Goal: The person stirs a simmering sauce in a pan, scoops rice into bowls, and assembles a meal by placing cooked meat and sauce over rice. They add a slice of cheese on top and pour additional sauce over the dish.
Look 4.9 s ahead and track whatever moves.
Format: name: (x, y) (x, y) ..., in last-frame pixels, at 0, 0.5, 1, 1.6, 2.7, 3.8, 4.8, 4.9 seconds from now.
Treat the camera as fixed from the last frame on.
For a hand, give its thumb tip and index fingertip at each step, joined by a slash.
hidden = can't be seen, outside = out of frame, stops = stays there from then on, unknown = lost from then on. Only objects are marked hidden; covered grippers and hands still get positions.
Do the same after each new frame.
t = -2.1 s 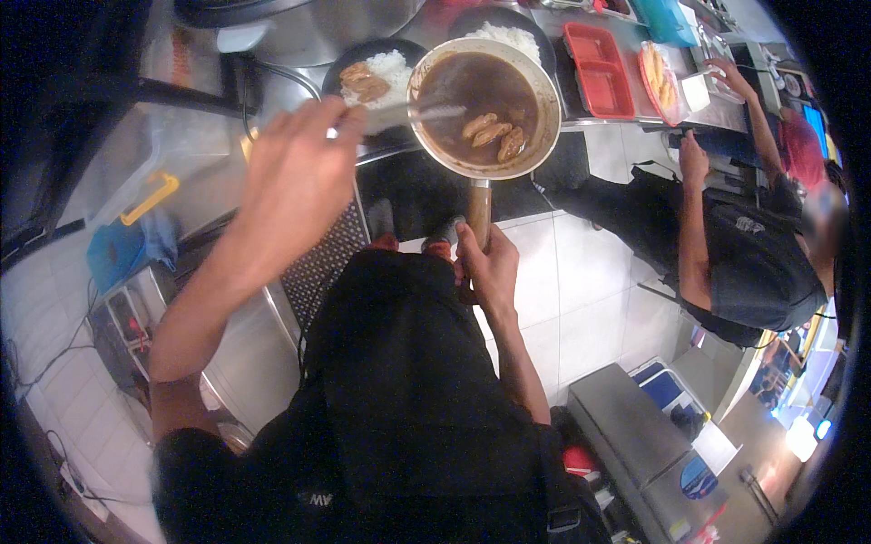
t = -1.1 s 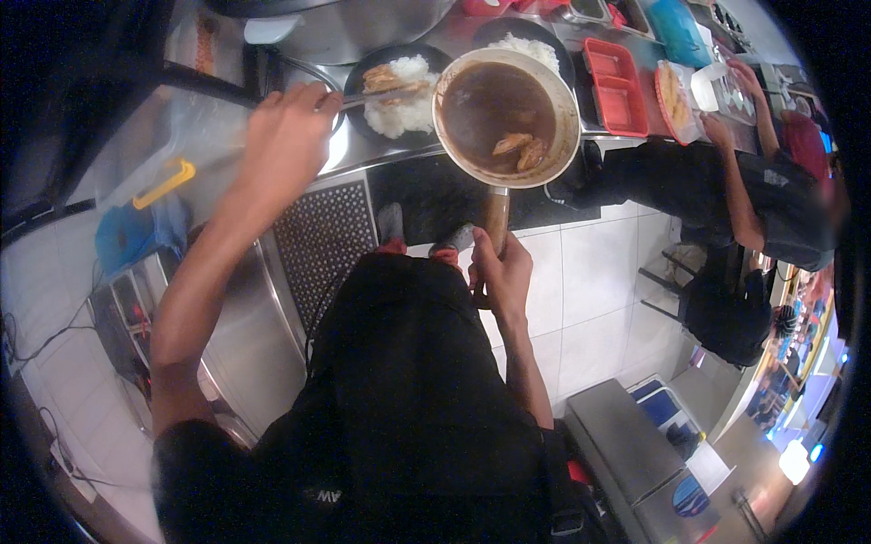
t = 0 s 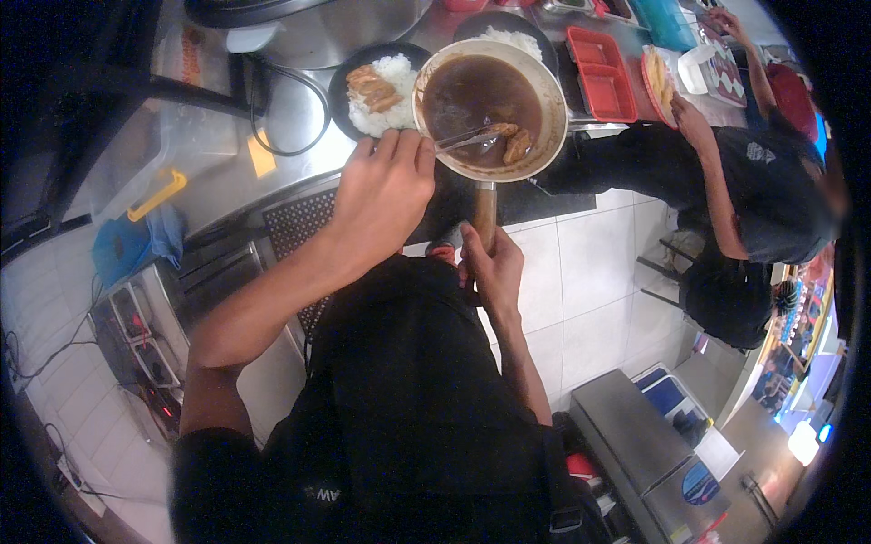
cream saucepan with wooden handle: (490, 110) (489, 110) (497, 115) (491, 109) (494, 115) (497, 110) (444, 118) (420, 134)
metal tongs: (456, 141) (415, 112) (350, 118) (422, 125) (347, 101) (366, 137) (326, 240) (314, 274)
sauced chicken slice: (502, 131) (480, 93) (383, 104) (390, 113) stops
sauced chicken slice: (517, 147) (515, 147) (531, 152) (522, 146) (406, 87) (398, 120) hidden hidden
left hand: (411, 178)/(417, 149) (367, 138)/(373, 118) (309, 145)/(315, 127) (353, 167)/(368, 123) (303, 113)/(314, 98) (333, 172)/(337, 148) (311, 285)/(300, 269) (313, 318)/(306, 307)
right hand: (467, 225)/(470, 245) (467, 224)/(468, 243) (479, 225)/(481, 246) (470, 222)/(473, 240) (471, 224)/(472, 242) (473, 221)/(475, 239) (492, 224)/(501, 234) (485, 221)/(499, 233)

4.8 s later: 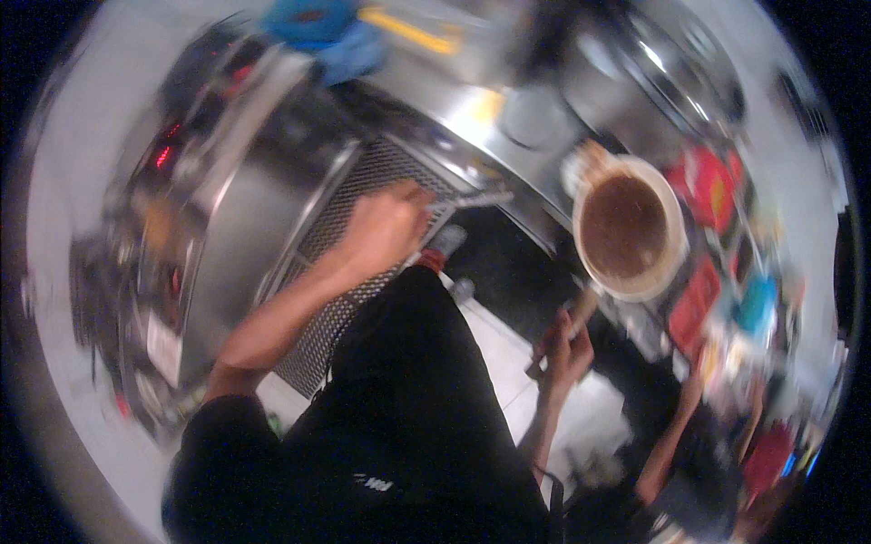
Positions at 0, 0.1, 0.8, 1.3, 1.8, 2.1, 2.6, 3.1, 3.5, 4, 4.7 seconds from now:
cream saucepan with wooden handle: (627, 227) (609, 220) (274, 92) (209, 63) (204, 71) (204, 69) stops
metal tongs: (460, 203) (413, 212) (219, 261) (183, 268) (183, 270) (176, 269) (179, 256) (184, 244) hidden hidden hidden
left hand: (420, 215)/(426, 197) (378, 237)/(381, 225) (213, 288)/(208, 280) (185, 290)/(181, 285) (189, 291)/(183, 291) (180, 292)/(173, 289) (184, 278)/(178, 274) (183, 270)/(177, 260) (162, 233)/(156, 225) (256, 133)/(260, 119) (484, 134)/(473, 127)
right hand: (562, 315)/(556, 328) (559, 309)/(555, 326) (327, 186)/(342, 203) (240, 107)/(255, 112) (231, 101)/(243, 103) (226, 102)/(240, 105) (225, 112)/(239, 96) (224, 121)/(234, 95) (351, 112)/(367, 101) (483, 138)/(515, 142) (490, 148)/(500, 138)

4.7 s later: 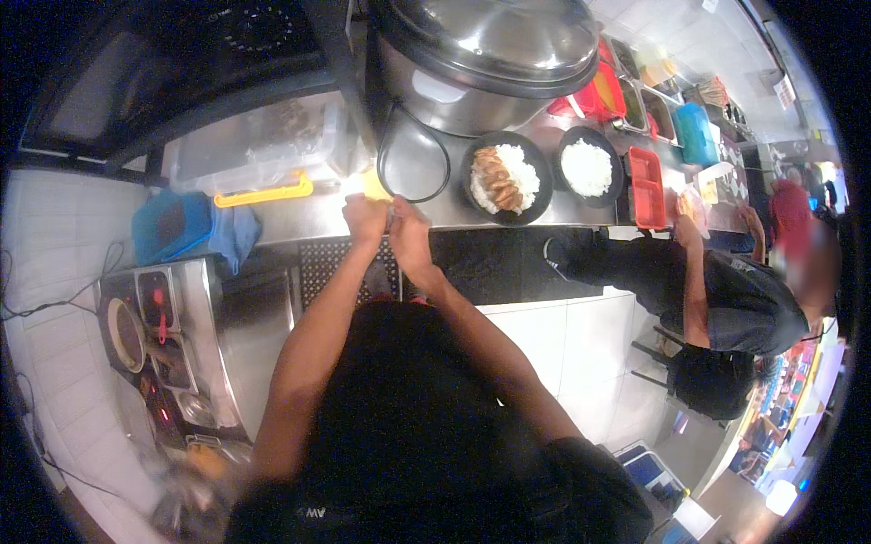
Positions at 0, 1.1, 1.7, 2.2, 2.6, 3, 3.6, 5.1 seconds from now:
yellow cheese slice: (377, 188) (355, 234) (353, 265) (365, 275) (366, 274) (384, 253) (413, 231) (523, 177)
clear plastic cheese wrapper: (377, 188) (355, 234) (353, 265) (365, 275) (366, 274) (387, 251) (413, 234) (522, 173)
left hand: (380, 203)/(367, 202) (350, 223)/(362, 209) (347, 237)/(368, 218) (358, 243)/(383, 226) (364, 244)/(386, 225) (382, 227)/(378, 180) (409, 229)/(408, 201) (495, 166)/(488, 161)
right hand: (396, 217)/(396, 201) (389, 241)/(390, 221) (406, 223)/(401, 213) (422, 240)/(416, 232) (420, 240)/(416, 235) (429, 242)/(415, 237) (426, 236)/(430, 215) (505, 214)/(521, 200)

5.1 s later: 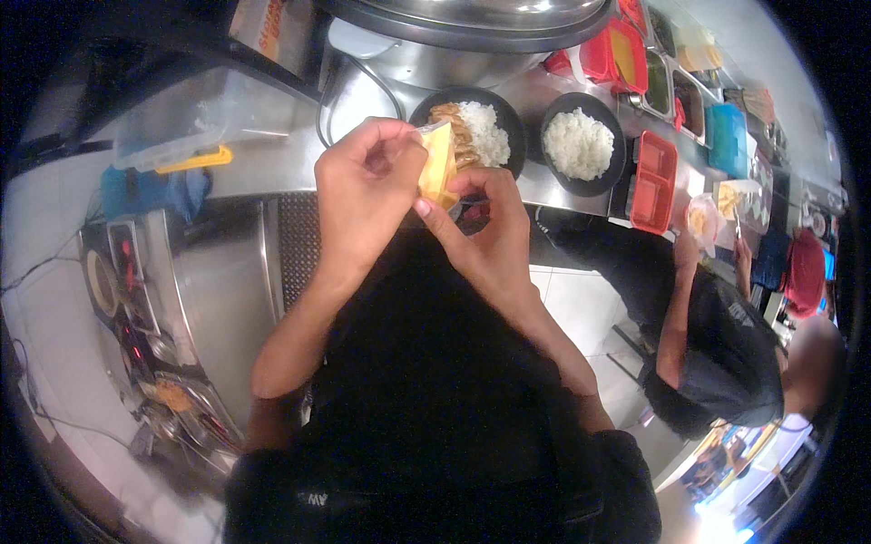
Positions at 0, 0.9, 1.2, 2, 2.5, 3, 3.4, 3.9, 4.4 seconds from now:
yellow cheese slice: (437, 166) (442, 191) (442, 191) (465, 215) (484, 189) (486, 156) (491, 134) (462, 124) (455, 138)
clear plastic cheese wrapper: (437, 160) (453, 185) (455, 186) (485, 210) (499, 181) (512, 151) (505, 127) (472, 127) (468, 137)
left hand: (413, 144)/(411, 135) (464, 214)/(469, 209) (465, 218)/(467, 205) (471, 240)/(480, 226) (484, 216)/(487, 209) (485, 191)/(485, 181) (420, 199)/(422, 192) (394, 207)/(399, 200) (390, 207)/(395, 202)
right hand: (425, 203)/(454, 186) (469, 214)/(461, 214) (473, 210)/(457, 210) (507, 202)/(485, 203) (500, 193)/(496, 179) (522, 154)/(503, 149) (508, 133)/(501, 123) (465, 147)/(463, 130) (454, 153)/(460, 133)

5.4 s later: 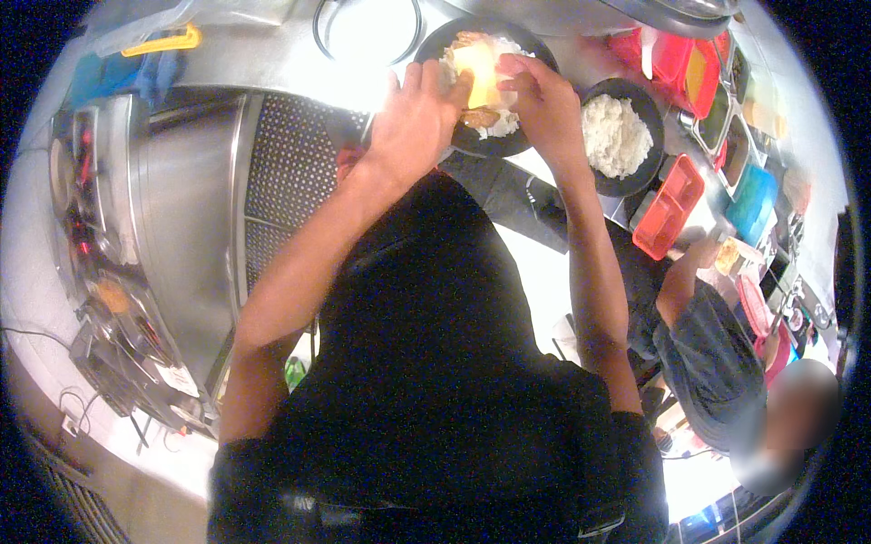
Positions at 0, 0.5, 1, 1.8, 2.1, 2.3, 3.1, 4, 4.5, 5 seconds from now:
left hand: (442, 108)/(462, 73) (456, 111)/(468, 61) (465, 104)/(466, 58) (458, 111)/(482, 70) (455, 98)/(483, 63) (458, 99)/(485, 63) (477, 102)/(479, 69) (473, 97)/(482, 57) (470, 90)/(487, 58) (460, 88)/(481, 57)
right hand: (519, 72)/(505, 58) (511, 80)/(498, 71) (519, 77)/(506, 70) (519, 77)/(504, 67) (507, 77)/(493, 66) (517, 75)/(500, 63) (522, 61)/(504, 44) (501, 57)/(496, 48) (507, 55)/(500, 47) (525, 51)/(516, 41)

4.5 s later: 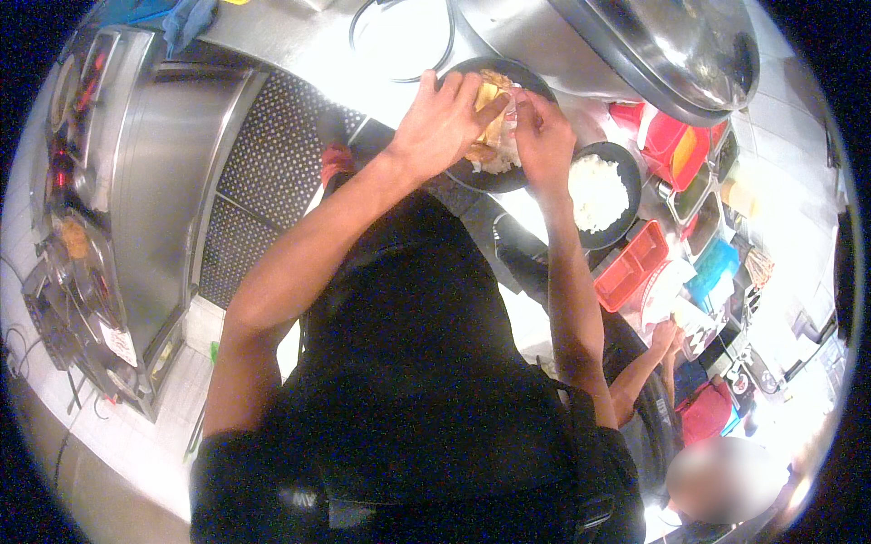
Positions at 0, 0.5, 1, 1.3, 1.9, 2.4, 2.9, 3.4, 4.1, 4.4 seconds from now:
clear plastic cheese wrapper: (508, 125) (519, 121) (524, 148) (527, 156) (562, 163) hidden hidden hidden hidden hidden
left hand: (476, 124)/(500, 98) (467, 120)/(494, 96) (468, 143)/(502, 127) (459, 141)/(489, 122) (451, 140)/(485, 121) (443, 119)/(464, 100) (418, 122)/(431, 106) (419, 130)/(436, 112) (448, 146)/(457, 131) (447, 147)/(456, 131)
right hand: (519, 100)/(514, 91) (537, 101)/(530, 89) (539, 153)/(539, 134) (550, 164)/(543, 141) (572, 167)/(587, 144) (520, 102)/(520, 88) (507, 88)/(509, 82) (519, 103)/(527, 104) (498, 152)/(504, 149) (498, 148)/(505, 148)

